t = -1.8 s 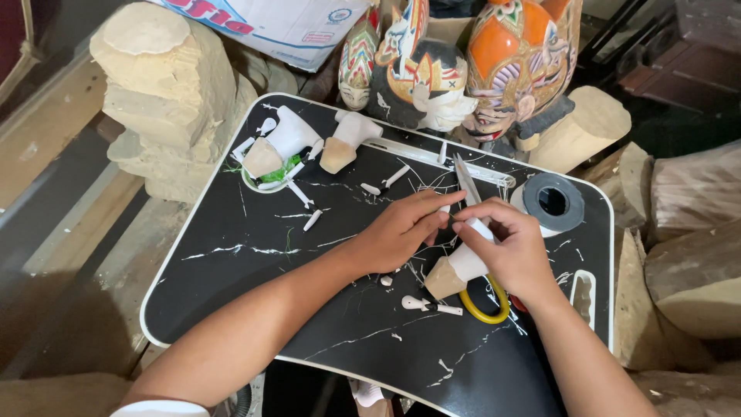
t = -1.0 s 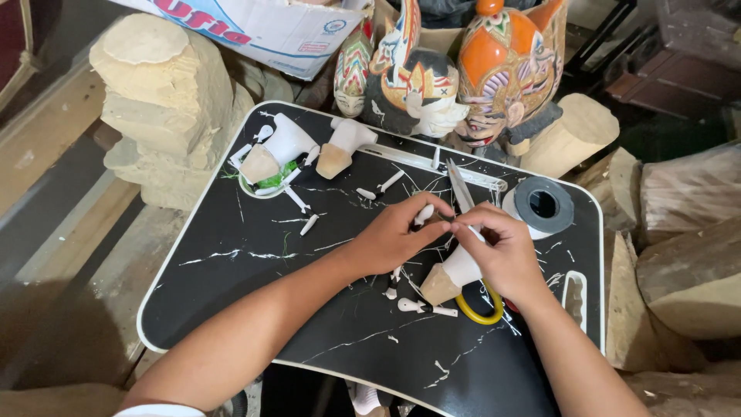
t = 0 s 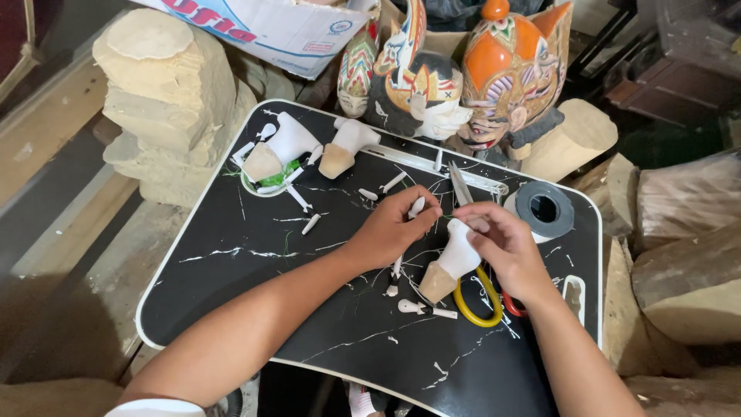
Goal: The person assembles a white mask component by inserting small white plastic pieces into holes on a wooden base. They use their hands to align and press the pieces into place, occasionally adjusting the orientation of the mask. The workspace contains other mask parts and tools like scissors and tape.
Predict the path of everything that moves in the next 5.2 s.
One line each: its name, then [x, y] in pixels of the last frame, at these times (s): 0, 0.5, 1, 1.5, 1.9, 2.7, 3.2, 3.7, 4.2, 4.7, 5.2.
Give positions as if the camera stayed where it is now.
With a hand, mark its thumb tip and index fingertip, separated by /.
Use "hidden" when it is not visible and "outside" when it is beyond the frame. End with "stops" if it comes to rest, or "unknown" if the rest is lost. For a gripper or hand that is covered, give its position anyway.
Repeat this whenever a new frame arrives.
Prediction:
white wooden puppet torso: [456, 257] [458, 252] [456, 253] [456, 253] [455, 254] [455, 256] [451, 261] [451, 262] [449, 269] [442, 255] [451, 239]
right hand: [467, 233]/[455, 211] [465, 230]/[464, 213] [463, 231]/[463, 214] [462, 232]/[462, 213] [463, 232]/[463, 212] [463, 224]/[452, 212] [453, 227]/[452, 219] [453, 225]/[450, 222] [446, 237]/[453, 215] [444, 278]/[459, 209] [453, 263]/[459, 209]

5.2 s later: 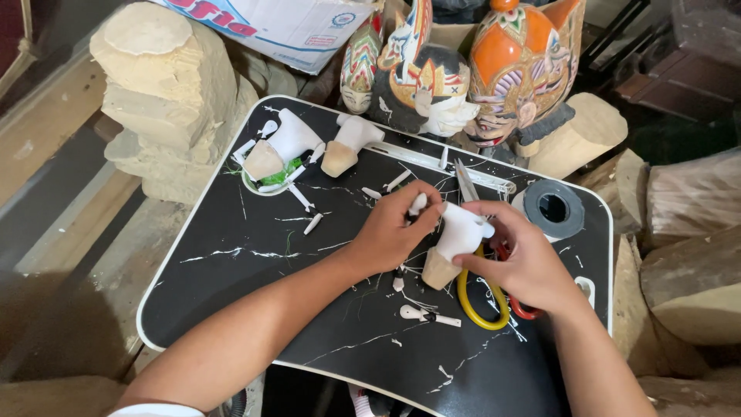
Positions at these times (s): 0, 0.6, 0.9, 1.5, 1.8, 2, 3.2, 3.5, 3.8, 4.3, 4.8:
white wooden puppet torso: [457, 240] [476, 233] stops
right hand: [459, 265]/[465, 208] [482, 248]/[488, 197] stops

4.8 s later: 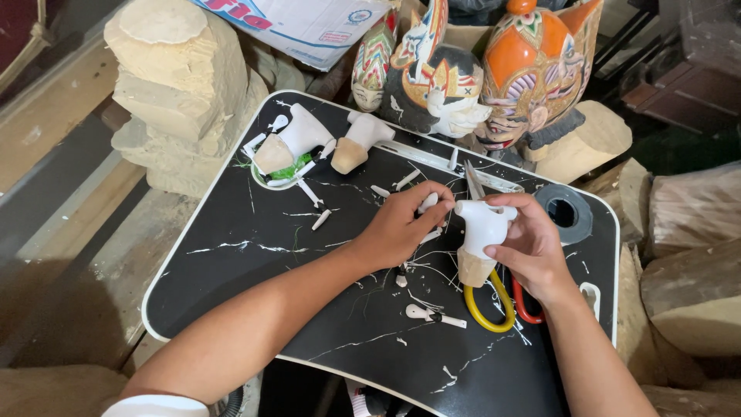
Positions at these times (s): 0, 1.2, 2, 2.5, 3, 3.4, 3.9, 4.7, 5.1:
white wooden puppet torso: [482, 236] [475, 237] [473, 236] [472, 238] [469, 233] [467, 230] [460, 244] [458, 246] [456, 240]
white jointed puppet arm: [427, 205] [429, 240] [425, 242] [426, 243] [417, 244] [421, 243] [389, 269] stops
left hand: [445, 203]/[453, 203] [426, 193]/[453, 165] [434, 202]/[463, 177] [436, 202]/[468, 181] [453, 200]/[456, 194] [461, 218]/[458, 191] [466, 234]/[464, 208] [468, 239]/[468, 215] [464, 228]/[462, 202]
right hand: [487, 250]/[495, 204] [478, 252]/[489, 206] [475, 253]/[493, 207] [468, 258]/[488, 212] [457, 256]/[494, 215] [456, 251]/[493, 216] [489, 241]/[490, 226] [486, 241]/[484, 229] [490, 236]/[483, 233]

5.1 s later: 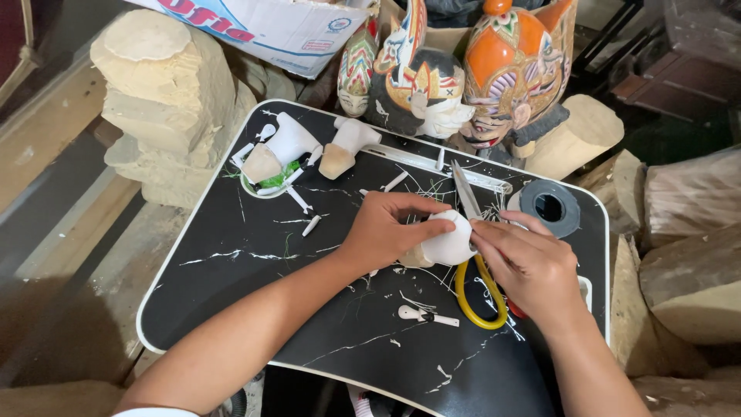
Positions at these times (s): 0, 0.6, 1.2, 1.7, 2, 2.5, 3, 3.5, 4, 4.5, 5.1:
white jointed puppet arm: [374, 272] hidden hidden hidden [371, 273] [373, 269] [410, 235] stops
left hand: [450, 228]/[448, 202] [451, 229]/[449, 206] [452, 228]/[449, 204] [452, 231]/[451, 208] [450, 227]/[449, 206] [447, 218]/[447, 200] [445, 212]/[446, 192] [443, 204]/[443, 197] [442, 205]/[445, 198] [439, 203]/[437, 187] [442, 206]/[434, 187]
right hand: [476, 235]/[469, 232] [474, 234]/[474, 234] [469, 239]/[467, 235] [471, 236]/[472, 235] [474, 237]/[470, 237] [451, 257]/[459, 208] [450, 257]/[466, 208] stops

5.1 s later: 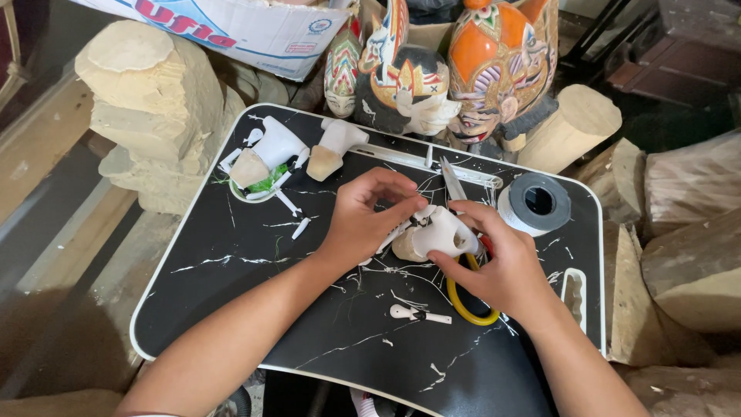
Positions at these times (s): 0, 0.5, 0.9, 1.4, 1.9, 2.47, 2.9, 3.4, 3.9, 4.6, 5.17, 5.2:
white jointed puppet arm: [396, 233] [395, 233] [396, 232] [401, 230] [411, 220] [408, 213] [410, 213] [416, 218] [414, 219] [410, 217] stops
left hand: [427, 203]/[418, 185] [426, 202]/[415, 182] [426, 207]/[404, 173] [426, 207]/[398, 168] [425, 205]/[395, 161] [436, 246]/[414, 169] [440, 256]/[421, 175] [443, 254]/[432, 189] [443, 254]/[434, 194] [442, 252]/[430, 180] [443, 253]/[440, 197] [441, 254]/[440, 196]
right hand: [438, 256]/[454, 205] [440, 256]/[454, 206] [438, 256]/[455, 208] [433, 252]/[450, 209] [428, 256]/[449, 208] [440, 241]/[465, 215] [467, 229]/[461, 214] [456, 233]/[449, 226] [457, 228]/[450, 225] [464, 228]/[457, 223] [526, 197]/[519, 190] [531, 195]/[526, 186]

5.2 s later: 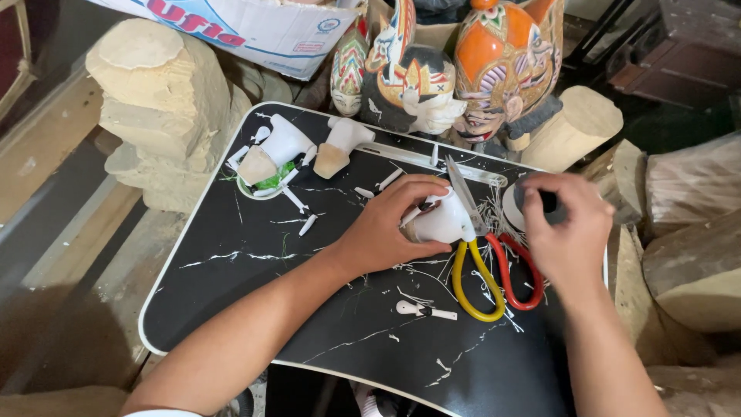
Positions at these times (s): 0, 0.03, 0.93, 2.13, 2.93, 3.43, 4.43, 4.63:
white wooden puppet torso: [440, 221] [439, 220] [442, 220] [457, 252] [456, 245] [457, 234] stops
white jointed puppet arm: [416, 212] [415, 211] [415, 211] [434, 234] [427, 228] [433, 222] [440, 223] [443, 223]
gray spool of white string: [534, 203] [533, 201] [570, 161] [460, 141] [394, 191] stops
left hand: [448, 248]/[446, 192] [446, 249]/[446, 192] [450, 246]/[447, 188] [466, 280]/[477, 222] [465, 275]/[468, 210] [474, 256]/[468, 195] [474, 255]/[468, 179] [469, 255]/[464, 182]
right hand: [531, 193]/[524, 186] [535, 192]/[530, 183] [553, 183]/[607, 147] [458, 174]/[486, 110] [458, 178]/[448, 153] [476, 210]/[464, 192] [456, 207]/[466, 193] [461, 207]/[470, 194]

